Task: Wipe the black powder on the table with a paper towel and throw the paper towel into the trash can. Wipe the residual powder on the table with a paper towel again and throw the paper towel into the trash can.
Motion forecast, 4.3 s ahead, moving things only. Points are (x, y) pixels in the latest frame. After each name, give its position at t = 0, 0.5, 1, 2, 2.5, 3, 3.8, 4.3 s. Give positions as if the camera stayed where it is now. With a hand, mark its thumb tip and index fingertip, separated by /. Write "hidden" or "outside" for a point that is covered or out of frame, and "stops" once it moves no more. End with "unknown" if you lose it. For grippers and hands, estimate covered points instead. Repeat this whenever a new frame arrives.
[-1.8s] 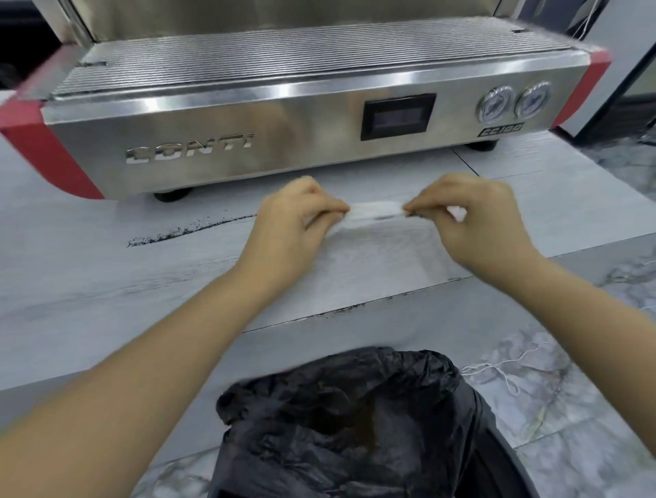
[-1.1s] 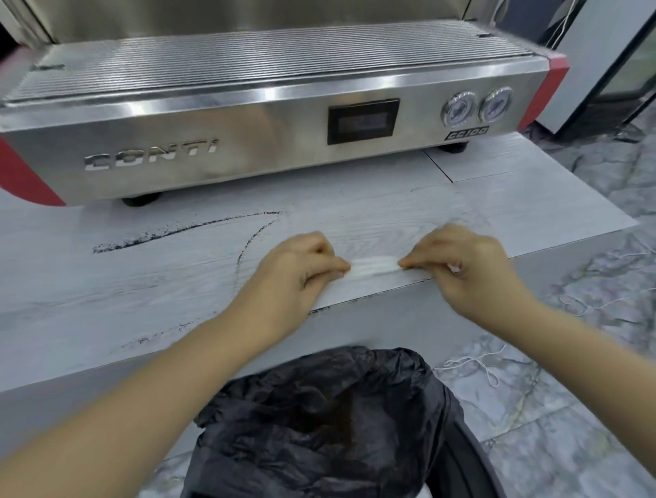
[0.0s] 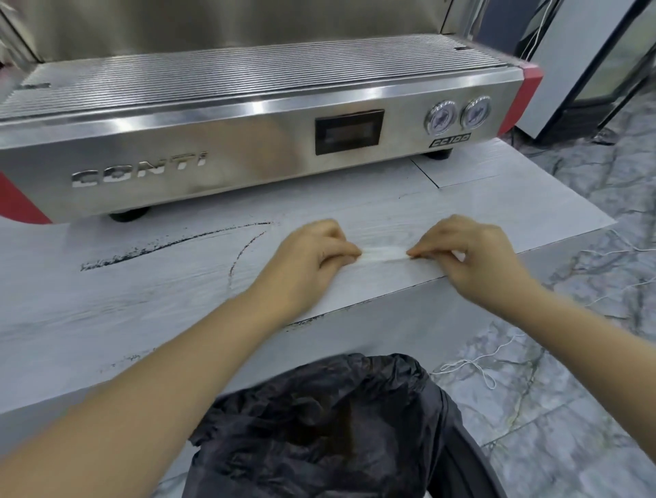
white paper towel: (384, 255) (348, 391) (335, 423) (326, 423) stops
left hand: (350, 256)/(357, 253) (322, 400)/(332, 385) (302, 497)/(315, 474) outside outside outside outside outside
right hand: (431, 252)/(414, 253) (390, 392)/(376, 386) (371, 434)/(352, 429) outside outside outside outside outside

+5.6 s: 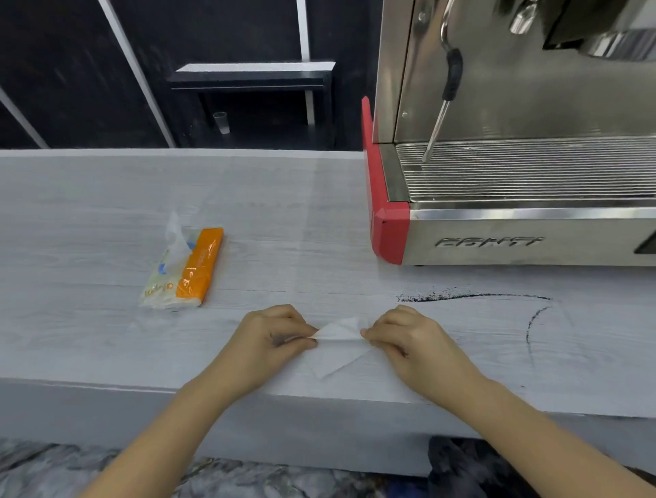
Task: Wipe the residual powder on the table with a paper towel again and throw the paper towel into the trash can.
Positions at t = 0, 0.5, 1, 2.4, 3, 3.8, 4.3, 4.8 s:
white paper towel: (338, 342) (424, 284) (420, 286) (484, 289) (535, 375) (579, 331) (557, 301) (547, 272)
left hand: (314, 342)/(320, 336) (396, 277)/(398, 265) (409, 284)/(404, 274) (463, 288)/(459, 288) (499, 379)/(517, 373) (545, 328)/(562, 323) (521, 309)/(534, 300) (550, 298)/(513, 269)
right hand: (380, 342)/(365, 334) (467, 299)/(448, 286) (438, 288)/(438, 293) (516, 290)/(505, 285) (589, 385)/(558, 377) (647, 334)/(600, 325) (612, 305)/(579, 291) (595, 281)/(563, 264)

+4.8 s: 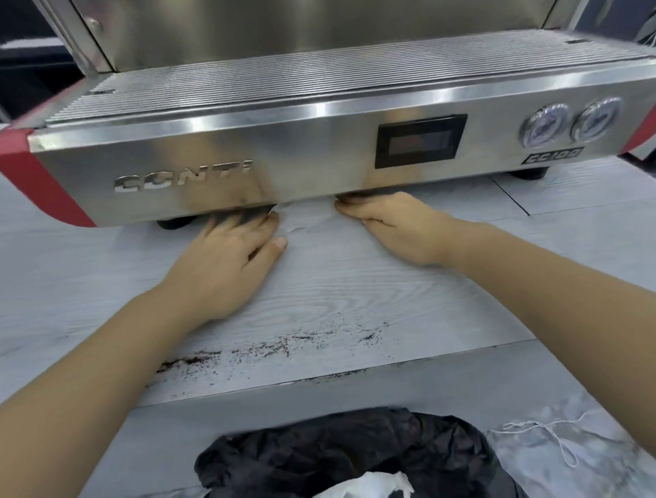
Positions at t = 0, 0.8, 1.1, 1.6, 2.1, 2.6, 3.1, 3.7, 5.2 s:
white paper towel: (308, 211) (469, 276) (464, 233) (449, 193) (567, 253) (612, 276) (590, 224) (588, 186) (654, 260)
left hand: (283, 238)/(279, 214) (445, 289)/(432, 280) (425, 239)/(438, 232) (453, 208)/(424, 189) (555, 264)/(542, 250) (580, 272)/(593, 271) (565, 220)/(570, 224) (590, 186)/(574, 196) (632, 235)/(641, 231)
right hand: (365, 213)/(337, 200) (522, 271)/(512, 264) (505, 225)/(493, 220) (473, 193)/(455, 194) (606, 267)/(589, 251) (650, 271)/(639, 270) (635, 222)/(618, 220) (596, 177)/(594, 170) outside

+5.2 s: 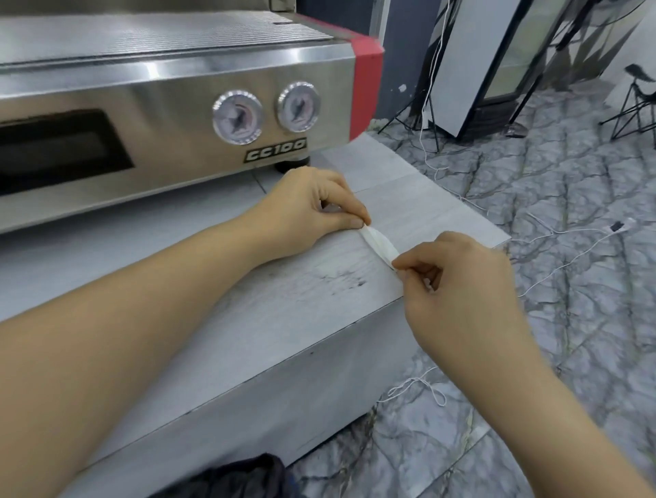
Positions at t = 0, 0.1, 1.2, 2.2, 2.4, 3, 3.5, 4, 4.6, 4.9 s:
white paper towel: (379, 244) (354, 253) outside outside outside outside outside outside outside outside
left hand: (364, 222)/(371, 216) (340, 228)/(346, 223) outside outside outside outside outside outside outside outside
right hand: (412, 269)/(393, 271) (384, 278)/(364, 279) outside outside outside outside outside outside outside outside

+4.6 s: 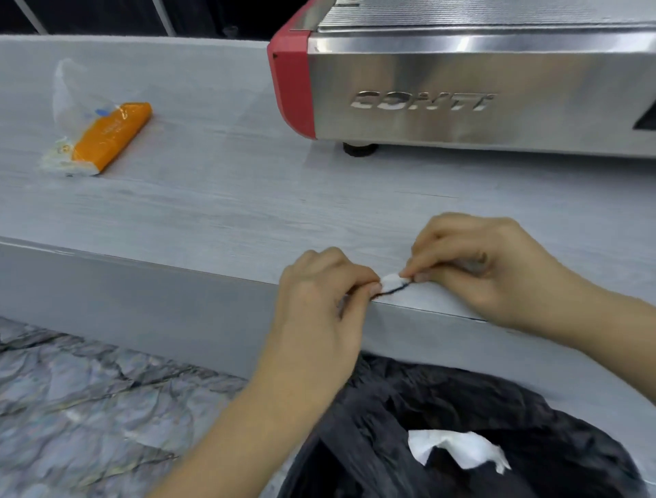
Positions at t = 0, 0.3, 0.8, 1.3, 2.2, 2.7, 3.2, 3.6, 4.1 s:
white paper towel: (393, 283) (443, 293) (212, 216) (264, 241) (481, 188) (455, 218) (443, 232) (370, 196) (373, 253)
left hand: (374, 282)/(383, 287) (424, 292)/(432, 299) (191, 217)/(199, 218) (247, 248)/(255, 249) (459, 190)/(456, 192) (439, 212)/(442, 214) (424, 229)/(425, 229) (354, 191)/(358, 190) (358, 257)/(361, 256)
right hand: (412, 276)/(403, 277) (466, 287)/(459, 291) (236, 208)/(228, 208) (280, 232)/(273, 232) (511, 187)/(503, 190) (485, 218)/(473, 219) (475, 232)/(464, 233) (394, 198)/(384, 198) (405, 249)/(392, 255)

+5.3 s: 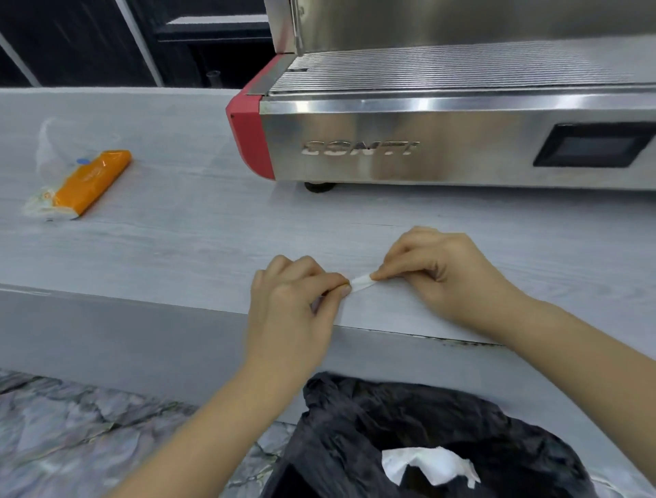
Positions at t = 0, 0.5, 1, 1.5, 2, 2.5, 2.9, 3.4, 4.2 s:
white paper towel: (361, 282) (444, 261) (406, 216) (470, 312) (271, 265) (129, 238) (227, 265) (462, 320) (462, 474)
left hand: (347, 285)/(352, 284) (429, 266)/(428, 268) (393, 212)/(394, 212) (451, 307)/(453, 306) (244, 266)/(249, 267) (103, 241)/(111, 241) (203, 274)/(210, 274) (439, 324)/(444, 326) (436, 471)/(434, 464)
right hand: (399, 268)/(376, 274) (494, 260)/(466, 259) (453, 211)/(421, 211) (543, 317)/(496, 312) (327, 257)/(295, 260) (177, 222)/(152, 229) (266, 240)/(245, 249) (516, 306)/(488, 311) (497, 493)/(483, 481)

